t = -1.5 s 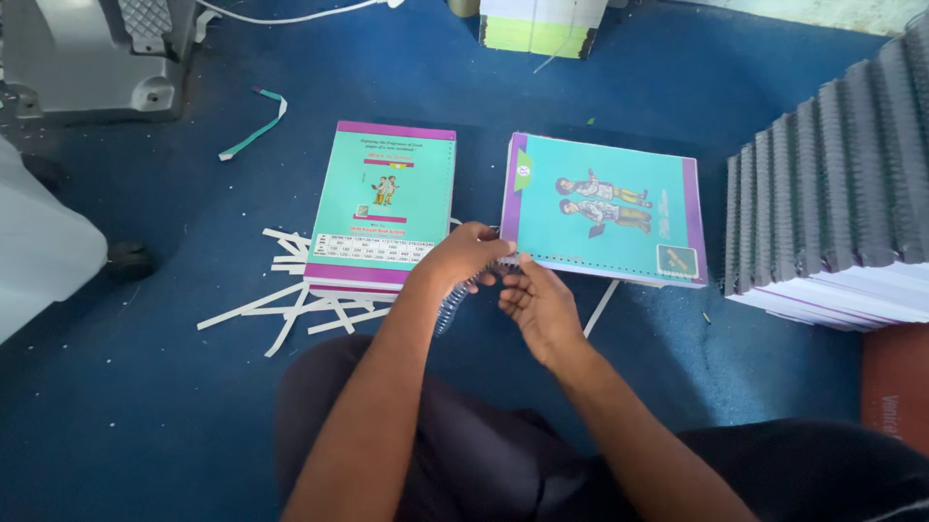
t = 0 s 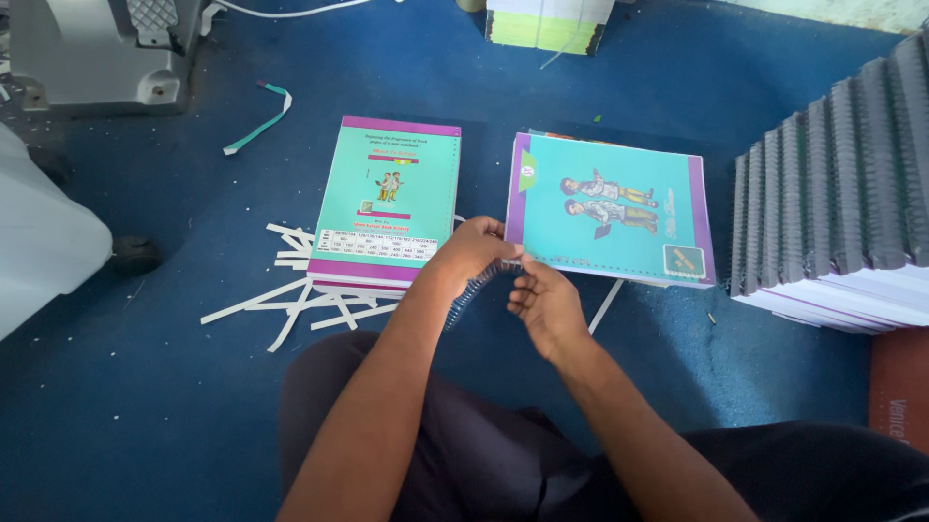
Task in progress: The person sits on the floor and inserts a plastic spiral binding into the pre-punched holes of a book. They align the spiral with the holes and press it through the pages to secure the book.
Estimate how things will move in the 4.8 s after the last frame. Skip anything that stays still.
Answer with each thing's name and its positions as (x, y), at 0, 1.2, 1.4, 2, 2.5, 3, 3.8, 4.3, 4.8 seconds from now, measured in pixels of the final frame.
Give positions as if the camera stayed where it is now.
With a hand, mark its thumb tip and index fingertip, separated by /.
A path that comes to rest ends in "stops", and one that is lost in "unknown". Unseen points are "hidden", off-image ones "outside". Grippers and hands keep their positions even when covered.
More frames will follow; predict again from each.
clear plastic spiral coil: (473, 286) (481, 285) (474, 291) (473, 282) (471, 279) (468, 281) (466, 282) (469, 279) (509, 260)
left hand: (521, 246)/(515, 236) (523, 251)/(519, 237) (519, 258)/(516, 241) (522, 245)/(509, 250) (509, 248)/(506, 250) (514, 261)/(498, 224) (514, 259)/(495, 223) (516, 245)/(501, 237) (504, 242)/(497, 254)
right hand: (528, 258)/(523, 270) (537, 246)/(524, 269) (534, 247)/(524, 268) (529, 268)/(534, 251) (529, 265)/(531, 255) (528, 262)/(532, 260) (536, 271)/(537, 268) (545, 265)/(541, 267) (544, 256)/(534, 262)

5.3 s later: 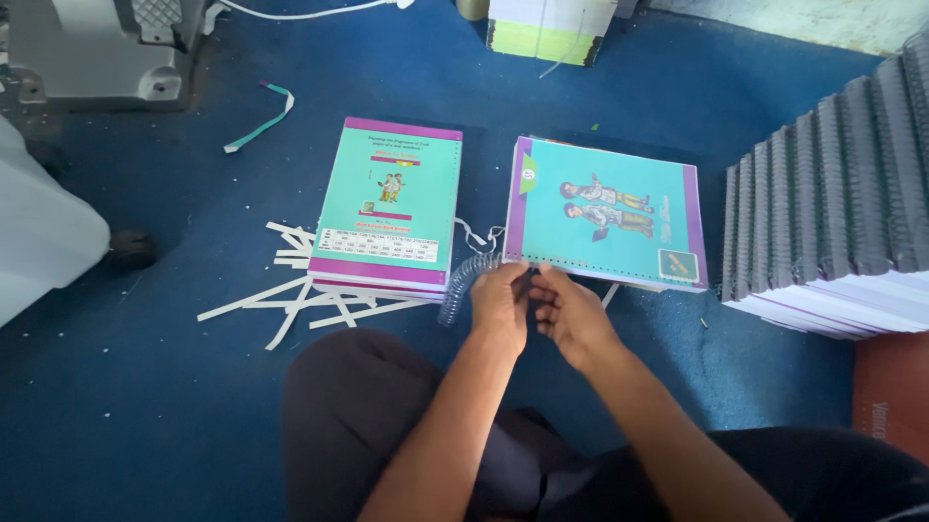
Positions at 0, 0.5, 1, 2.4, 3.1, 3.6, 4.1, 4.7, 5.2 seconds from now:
left hand: (521, 260)/(519, 255) (524, 248)/(511, 256) (528, 250)/(516, 253) (521, 239)/(527, 248) (539, 249)/(522, 253) (541, 248)/(521, 252) (524, 253)/(521, 248) (529, 246)/(527, 256) (518, 238)/(523, 261)
right hand: (548, 267)/(536, 284) (564, 266)/(547, 278) (591, 251)/(581, 264) (612, 254)/(597, 262) (610, 252)/(594, 258) (610, 253)/(594, 258) (611, 251)/(593, 258) (614, 247)/(590, 260) (546, 256)/(532, 263)

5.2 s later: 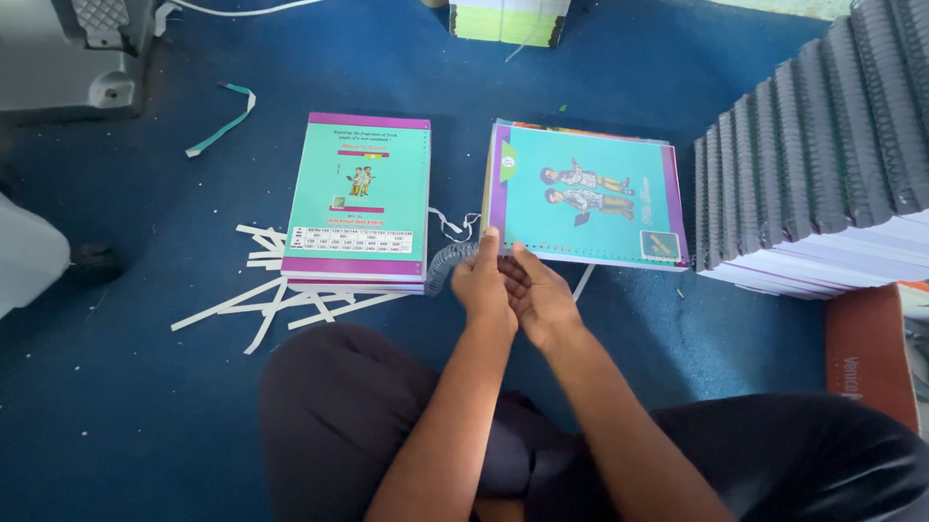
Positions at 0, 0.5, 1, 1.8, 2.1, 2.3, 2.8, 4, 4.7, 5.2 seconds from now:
left hand: (492, 232)/(498, 254) (495, 239)/(483, 249) (478, 235)/(490, 239) (485, 238)/(494, 234) (496, 235)/(498, 245) (495, 231)/(494, 241) (496, 230)/(493, 243) (496, 229)/(490, 250) (493, 239)/(470, 244) (493, 232)/(466, 243)

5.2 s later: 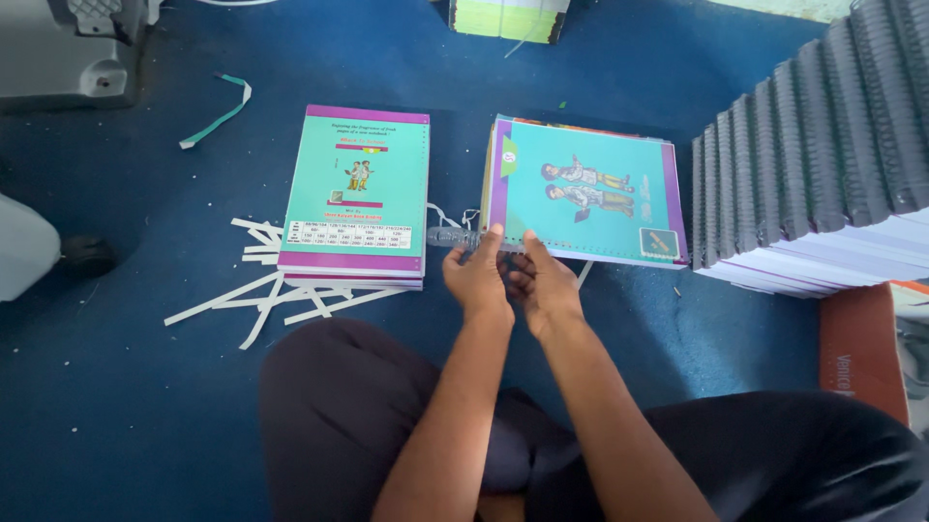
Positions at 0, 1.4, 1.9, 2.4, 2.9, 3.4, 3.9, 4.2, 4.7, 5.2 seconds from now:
left hand: (496, 228)/(468, 239) (488, 227)/(476, 245) (476, 232)/(474, 237) (486, 240)/(477, 250) (453, 241)/(461, 238) (477, 234)/(477, 237) (498, 238)/(485, 234) (499, 230)/(480, 239) (501, 235)/(501, 237) (503, 226)/(500, 240)
right hand: (531, 236)/(522, 251) (552, 231)/(537, 254) (625, 239)/(599, 252) (530, 275)/(527, 275) (532, 266)/(530, 262) (541, 262)/(537, 262) (537, 250)/(528, 253) stops

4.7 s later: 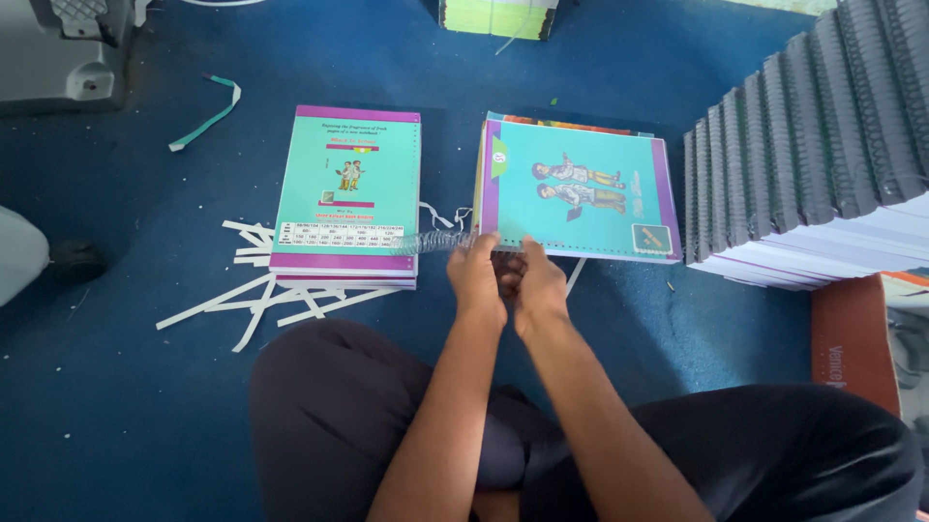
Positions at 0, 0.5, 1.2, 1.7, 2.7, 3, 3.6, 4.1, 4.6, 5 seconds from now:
right hand: (530, 235)/(516, 252) (527, 240)/(516, 249) (563, 240)/(542, 255) (565, 238)/(543, 255) (524, 252)/(520, 261) (529, 256)/(529, 259) (530, 264)/(531, 261) (535, 260)/(533, 262) (529, 259)/(523, 260) (537, 254)/(532, 262)

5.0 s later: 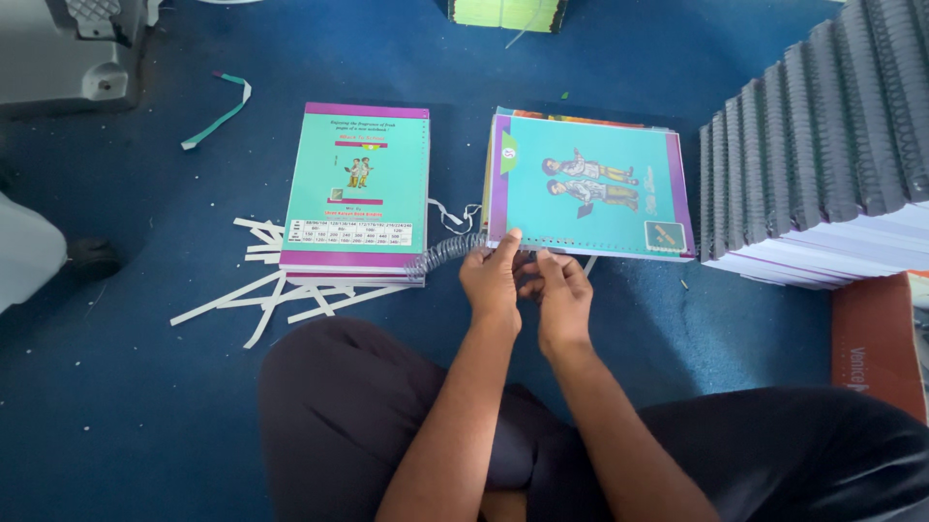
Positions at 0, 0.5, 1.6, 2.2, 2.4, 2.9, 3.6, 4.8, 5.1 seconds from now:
right hand: (546, 253)/(541, 262) (548, 242)/(534, 255) (547, 242)/(536, 251) (547, 241)/(534, 256) (549, 234)/(531, 255) (536, 260)/(541, 232) (533, 256)/(529, 253) (547, 256)/(549, 258) (551, 257)/(553, 261)

